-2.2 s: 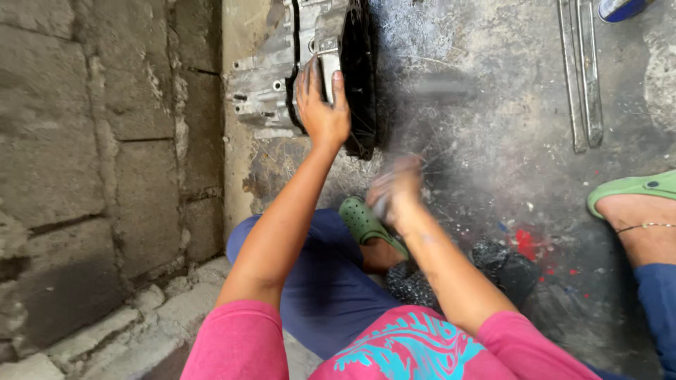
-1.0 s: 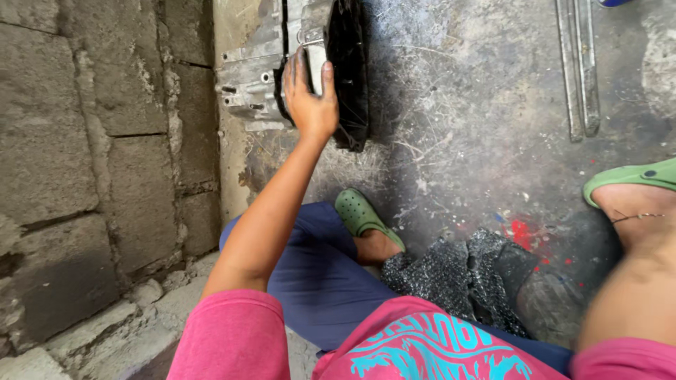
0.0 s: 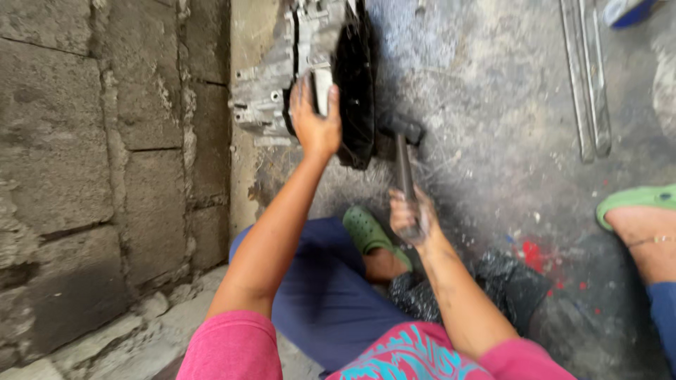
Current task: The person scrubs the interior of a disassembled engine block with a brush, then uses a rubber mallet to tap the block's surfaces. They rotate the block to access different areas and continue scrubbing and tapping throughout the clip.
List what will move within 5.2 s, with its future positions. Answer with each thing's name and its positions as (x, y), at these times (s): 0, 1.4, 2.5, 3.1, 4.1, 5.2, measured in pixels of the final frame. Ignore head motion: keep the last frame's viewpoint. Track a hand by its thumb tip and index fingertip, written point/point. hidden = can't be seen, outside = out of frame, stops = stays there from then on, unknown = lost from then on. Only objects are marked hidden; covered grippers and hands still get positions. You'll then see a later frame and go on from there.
silver metal engine block: (306, 80) (306, 78) (303, 85) (303, 81) (302, 99) (308, 86)
black rubber mallet: (405, 167) (390, 156) (542, 119) (563, 137) (432, 166) (432, 166)
left hand: (336, 86)/(306, 71) (345, 91)/(312, 73) (341, 89)/(311, 73) (342, 88)/(312, 71) (369, 72)/(328, 53) (347, 88)/(327, 79)
right hand: (408, 174)/(397, 190) (390, 148)/(383, 166) (488, 130)/(498, 131) (513, 131)/(517, 136) (338, 14)/outside (327, 19)/outside

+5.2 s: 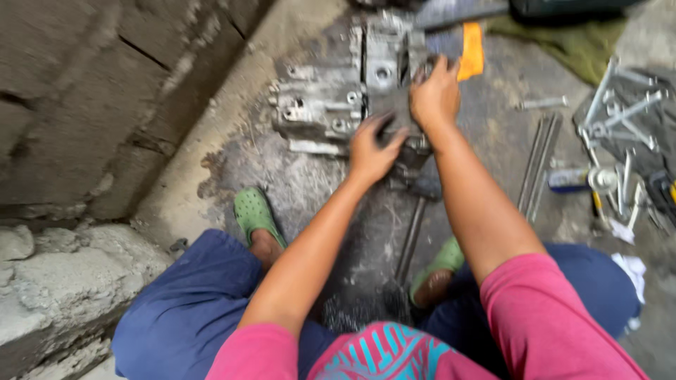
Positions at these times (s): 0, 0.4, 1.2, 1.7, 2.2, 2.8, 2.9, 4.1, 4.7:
left hand: (405, 129)/(388, 109) (329, 95)/(297, 85) (322, 106)/(307, 103) (322, 120)/(311, 116) (320, 120)/(309, 111) (328, 120)/(317, 110) (329, 120)/(317, 111) (321, 119)/(311, 112) (321, 118)/(311, 112)
right hand: (418, 66)/(436, 52) (415, 70)/(445, 59) (412, 78)/(438, 67) (419, 73)/(439, 62) (419, 75)/(440, 63) (432, 77)/(448, 63) (431, 74)/(448, 63) (417, 76)/(440, 65) (417, 75)/(440, 64)

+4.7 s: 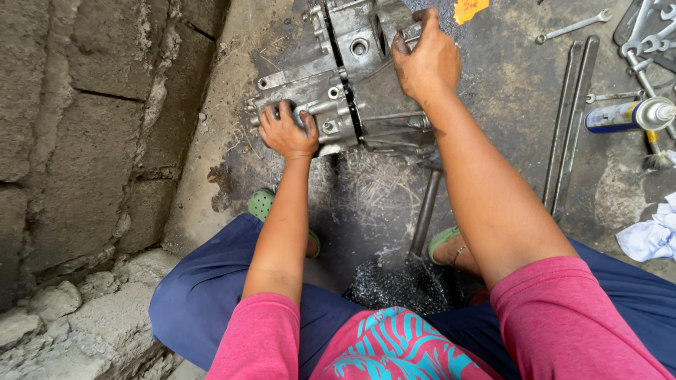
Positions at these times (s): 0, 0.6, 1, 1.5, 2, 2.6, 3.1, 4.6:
left hand: (304, 110)/(292, 106) (307, 110)/(293, 103) (311, 109)/(295, 101) (308, 107)/(294, 98) (308, 103)/(295, 96) (306, 101)/(292, 91) (305, 98)/(291, 88) (365, 121)/(344, 92)
right hand: (398, 39)/(423, 17) (402, 38)/(424, 15) (402, 32)/(425, 11) (403, 35)/(426, 16) (405, 33)/(427, 15) (399, 29)/(425, 8) (395, 25)/(423, 5) (389, 63)/(415, 41)

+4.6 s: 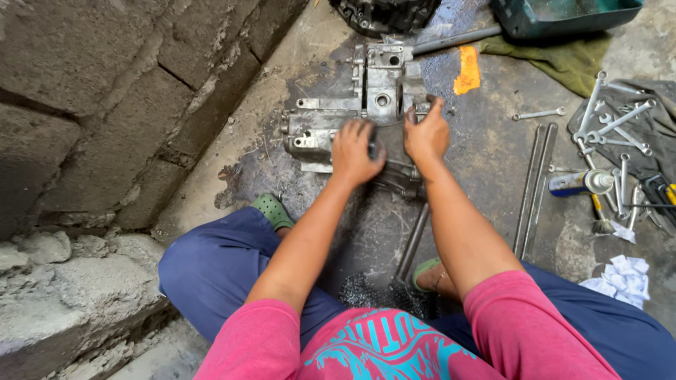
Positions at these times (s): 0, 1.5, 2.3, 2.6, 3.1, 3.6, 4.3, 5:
silver metal engine block: (365, 123) (342, 136) (346, 138) (347, 137) (347, 137) (346, 138) (353, 126) (365, 132)
left hand: (383, 149)/(370, 124) (347, 161)/(337, 154) (354, 161)/(343, 155) (355, 161)/(344, 155) (357, 163)/(346, 156) (295, 168)/(273, 183) (310, 164)/(317, 192) (310, 114)/(278, 142)
right hand: (410, 109)/(432, 98) (382, 138)/(398, 117) (391, 140)/(405, 119) (394, 142)/(408, 120) (395, 143)/(409, 121) (388, 141)/(403, 119) (391, 100)/(402, 80) (406, 143)/(396, 131)

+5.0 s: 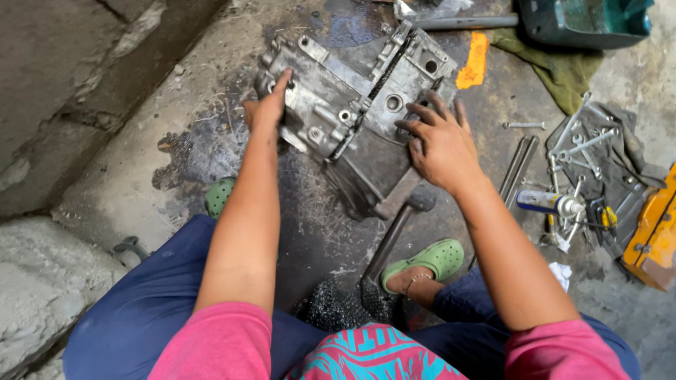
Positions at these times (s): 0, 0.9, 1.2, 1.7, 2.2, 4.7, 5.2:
silver metal engine block: (362, 114) (374, 89) (365, 85) (354, 104) (361, 106) (364, 114) (374, 94)
left hand: (291, 73)/(239, 99) (293, 101)/(226, 87) (290, 109)/(237, 107) (262, 53)/(206, 31) (308, 72)/(255, 54) (329, 105)/(276, 92) (339, 106)/(279, 90)
right hand: (416, 144)/(406, 127) (323, 139)/(355, 128) (361, 122)/(368, 123) (331, 133)/(341, 135) (326, 120)/(332, 114) unknown

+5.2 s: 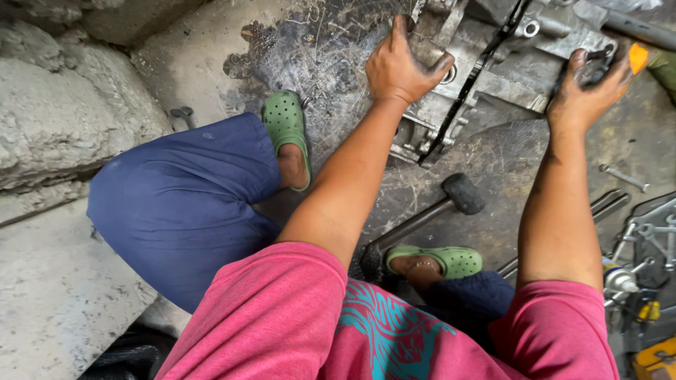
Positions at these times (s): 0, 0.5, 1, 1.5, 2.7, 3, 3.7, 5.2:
silver metal engine block: (494, 61) (497, 61) (497, 61) (494, 65) (487, 69) (484, 72) (473, 84) (497, 55)
black rubber mallet: (426, 216) (426, 216) (426, 216) (426, 216) (426, 216) (426, 216) (435, 209) outside
left hand: (451, 58)/(395, 13) (461, 56)/(406, 12) (459, 55)/(406, 10) (458, 56)/(405, 12) (453, 52)/(401, 8) (451, 51)/(401, 6) (448, 43)/(401, 5) (457, 44)/outside
right hand: (579, 53)/(633, 35) (457, 144)/(468, 112) (464, 145)/(451, 121) (461, 136)/(460, 125) (464, 160)/(453, 110) (465, 167)/(454, 124) (428, 206)/(442, 212) outside

